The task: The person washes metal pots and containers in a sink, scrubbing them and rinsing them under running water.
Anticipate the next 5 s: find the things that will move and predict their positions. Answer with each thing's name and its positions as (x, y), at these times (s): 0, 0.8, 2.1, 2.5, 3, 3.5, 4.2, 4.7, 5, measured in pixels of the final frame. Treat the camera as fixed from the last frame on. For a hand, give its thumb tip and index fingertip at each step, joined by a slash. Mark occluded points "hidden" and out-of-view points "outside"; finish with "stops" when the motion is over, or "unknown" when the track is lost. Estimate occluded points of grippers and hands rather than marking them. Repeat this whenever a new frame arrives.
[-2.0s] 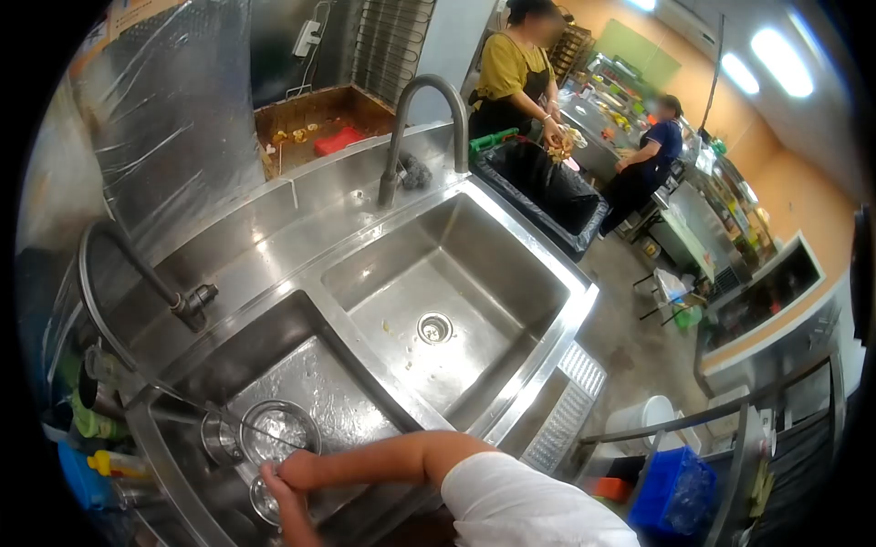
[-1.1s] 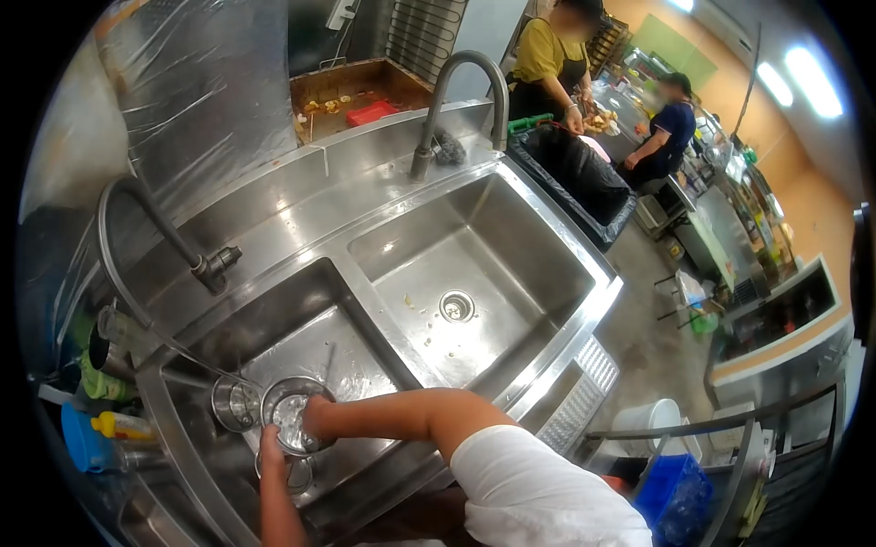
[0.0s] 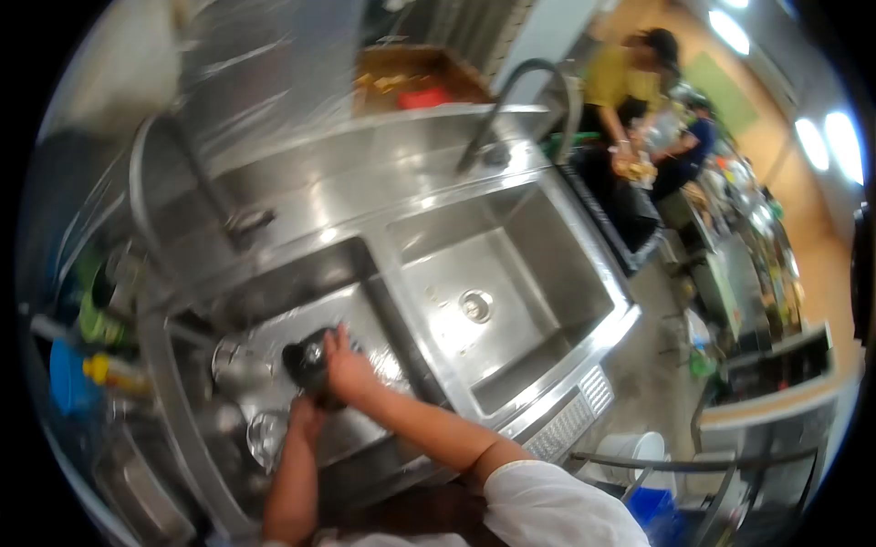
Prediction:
round steel pot: (316, 362) (307, 326) (272, 342) (266, 346) (262, 379) (281, 383) (301, 337) (304, 373) (313, 358)
long steel spoon: hidden (296, 376) (291, 225) (311, 313) (281, 366) (319, 379) (361, 332) (352, 352) (344, 352)
left hand: (316, 383)/(324, 376) (315, 365)/(321, 363) (256, 365)/(247, 351) (252, 373)/(229, 349) (249, 400)/(228, 376) (266, 404)/(246, 387) (303, 367)/(306, 363) (287, 389)/(287, 381) (304, 369)/(306, 358)
right hand: (337, 368)/(336, 333) (287, 358)/(264, 341) (271, 213)/(269, 212) (292, 326)/(296, 313) (253, 350)/(251, 355) (291, 355)/(286, 355) (332, 328)/(334, 324) (316, 326)/(319, 320) (319, 356)/(316, 334)

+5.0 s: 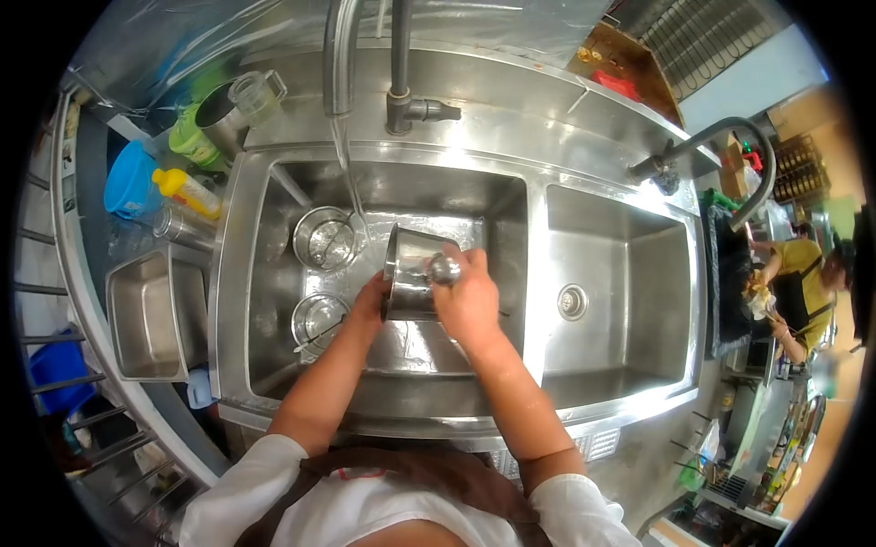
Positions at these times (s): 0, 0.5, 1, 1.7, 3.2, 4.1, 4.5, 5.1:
round steel pot: (419, 272) (455, 264) (485, 214) (569, 133) (559, 134) stops
round steel pot: (320, 324) (320, 324) (320, 324) (320, 324) (392, 286) (394, 322) stops
long steel spoon: (458, 283) (452, 301) (514, 285) (594, 134) hidden hidden (554, 133) (554, 133)
left hand: (399, 277)/(405, 267) (438, 281)/(450, 270) (454, 224)/(448, 202) (380, 306)/(380, 298) (335, 264)/(336, 271) (376, 313)/(374, 313) (363, 326)/(361, 322) (373, 317)/(364, 298)
right hand: (439, 275)/(447, 252) (404, 303)/(407, 289) (532, 271)/(554, 233) (608, 140)/(635, 141) (407, 309)/(404, 305) (410, 308)/(409, 314) (366, 350)/(369, 347) (385, 347)/(388, 339)

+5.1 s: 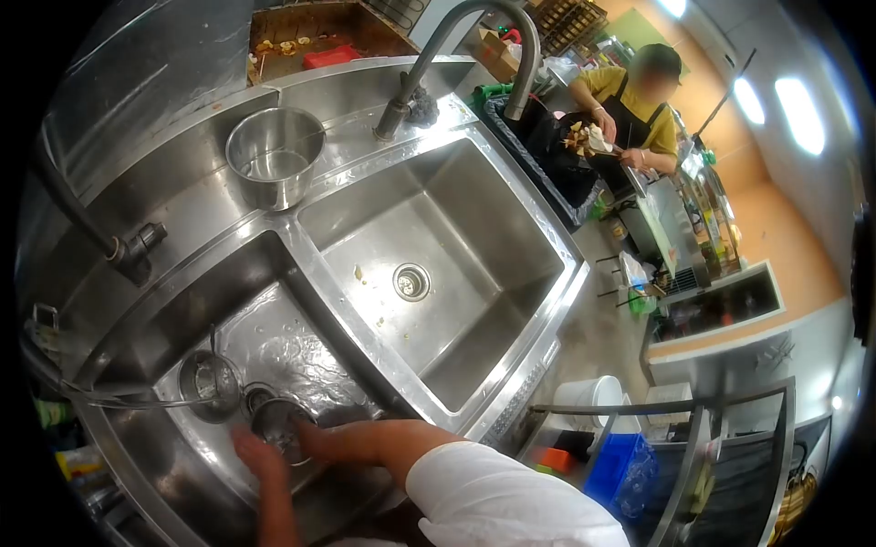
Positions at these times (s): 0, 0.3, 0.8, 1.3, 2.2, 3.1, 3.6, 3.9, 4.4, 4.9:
round steel pot: (282, 428) (287, 427) (279, 434) (283, 436) (283, 427) (289, 475) (205, 403) (180, 402) (205, 413) (237, 483)
long steel spoon: hidden hidden hidden (276, 453) (274, 455) (227, 499) (218, 515) (232, 527) (231, 527) outside
left hand: (265, 441)/(245, 431) (298, 438)/(288, 424) (283, 441)/(290, 442) (287, 460)/(280, 466) (278, 453)/(274, 456) (243, 505)/(244, 503) (236, 519)/(240, 517) (248, 531)/(253, 529) (250, 536)/(256, 533) outside
right hand: (295, 458)/(291, 447) (300, 464)/(291, 455) (294, 442)/(284, 438) (305, 447)/(301, 442) (284, 456)/(278, 448) (274, 455)/(274, 447) (243, 450)/(236, 446) (214, 443)/(211, 441) (210, 430)/(204, 413) (232, 486)/(229, 480)

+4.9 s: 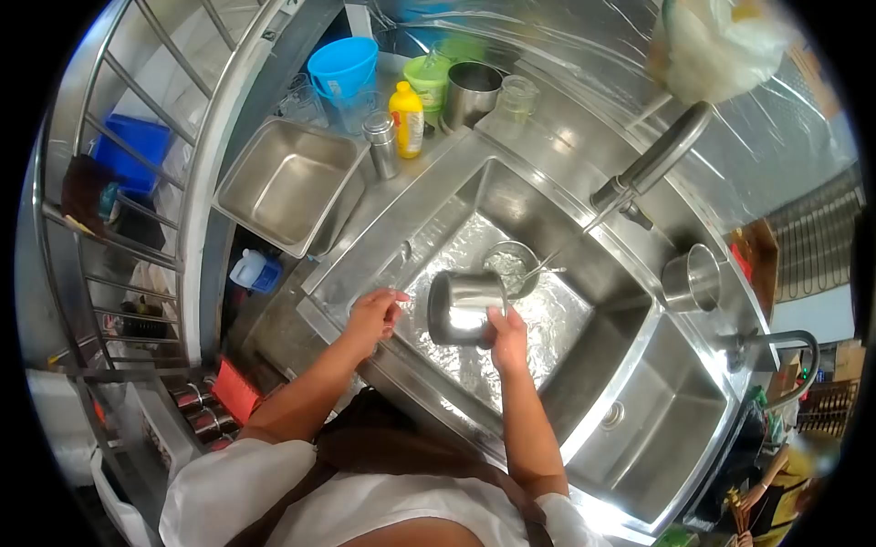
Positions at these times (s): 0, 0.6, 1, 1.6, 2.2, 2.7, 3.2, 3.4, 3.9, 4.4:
round steel pot: (465, 308) (451, 148) stops
round steel pot: (511, 267) (511, 267) (510, 266) (481, 302) (483, 311) (463, 303) (476, 317) (477, 317) (472, 323) (476, 326)
long steel spoon: (398, 273) (377, 266) (418, 278) (462, 288) (491, 295) hidden hidden hidden hidden hidden
left hand: (394, 294)/(404, 301) (378, 293)/(384, 296) (417, 304)/(419, 306) (462, 296)/(451, 294) (464, 291)/(462, 290) (425, 303)/(424, 296) (450, 313)/(444, 314) (463, 299)/(454, 298) (456, 311)/(446, 307) (454, 317)/(443, 316)
right hand: (494, 309)/(490, 304) (423, 172)/(423, 159) (491, 284)/(497, 272) (462, 320)/(461, 319) (468, 335)/(467, 331) (453, 318)/(455, 311) (443, 339)/(443, 335) (483, 343)/(485, 333) (473, 347)/(478, 336) (454, 333)/(452, 330)

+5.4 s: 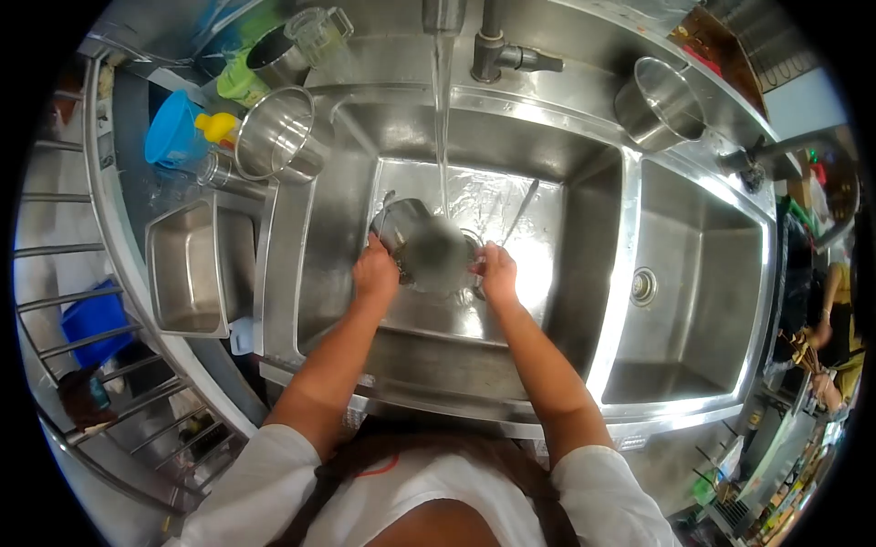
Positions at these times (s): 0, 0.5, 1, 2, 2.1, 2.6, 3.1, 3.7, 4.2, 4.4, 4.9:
round steel pot: (422, 243) (422, 207) (478, 204) (435, 232) (432, 231) (430, 235) (462, 230) (440, 238) (442, 232) (436, 239) (448, 236)
long steel spoon: (382, 216) hidden hidden (444, 337) (441, 325) (404, 323) (424, 323) (396, 325) (400, 317) (381, 303) (389, 297)
long steel spoon: (512, 230) (532, 251) (568, 274) (450, 333) (446, 321) (411, 322) (430, 322) (403, 323) (405, 316) (388, 302) (395, 295)
faucet lever handle: (538, 62) (538, 62) (538, 62) (538, 62) (538, 62) (519, 55) stops
left hand: (385, 256)/(371, 238) (385, 213)/(376, 189) (437, 225)/(437, 228) (431, 270)/(436, 273) (419, 269)/(423, 272) (401, 266)/(406, 280) (423, 262)/(419, 269) (402, 264)/(398, 272) (404, 257)/(400, 266) (398, 255)/(391, 256) (404, 250)/(398, 250)
right hand: (490, 244)/(477, 252) (517, 284)/(510, 281) (553, 312)/(545, 307) (439, 317)/(436, 319) (468, 292)/(467, 290) (521, 96)/(544, 62) (433, 212)/(431, 203) (408, 240)/(408, 240) (411, 257)/(408, 253) (452, 250)/(452, 237) (415, 273)/(412, 259)

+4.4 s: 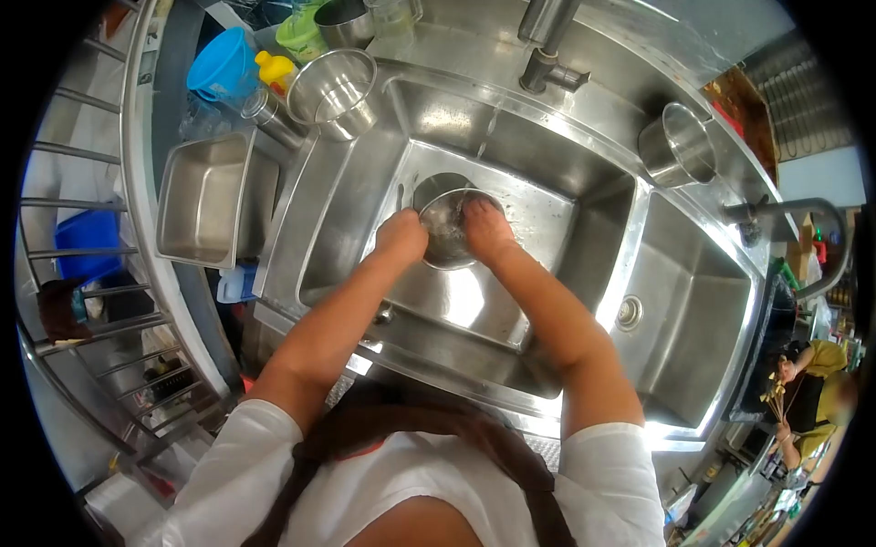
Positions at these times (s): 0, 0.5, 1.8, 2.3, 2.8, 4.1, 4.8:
round steel pot: (456, 220) (469, 218) (482, 214) (480, 209) (474, 213) (475, 190) (486, 206)
long steel spoon: (393, 267) (402, 262) (416, 279) (416, 274) (412, 276) (409, 252) (420, 259)
long steel spoon: (396, 269) (404, 265) (417, 281) (417, 276) (413, 278) (413, 246) (428, 253)
left hand: (420, 225)/(412, 226) (426, 222)/(419, 221) (436, 229)/(429, 234) (431, 221)/(426, 224) (428, 224)/(423, 229) (429, 199)/(422, 190) (446, 222)/(436, 214)
right hand: (467, 234)/(468, 223) (433, 244)/(431, 232) (444, 226)/(440, 211) (450, 220)/(447, 203) (469, 205)/(471, 180) (473, 244)/(471, 222) (501, 251)/(503, 240)

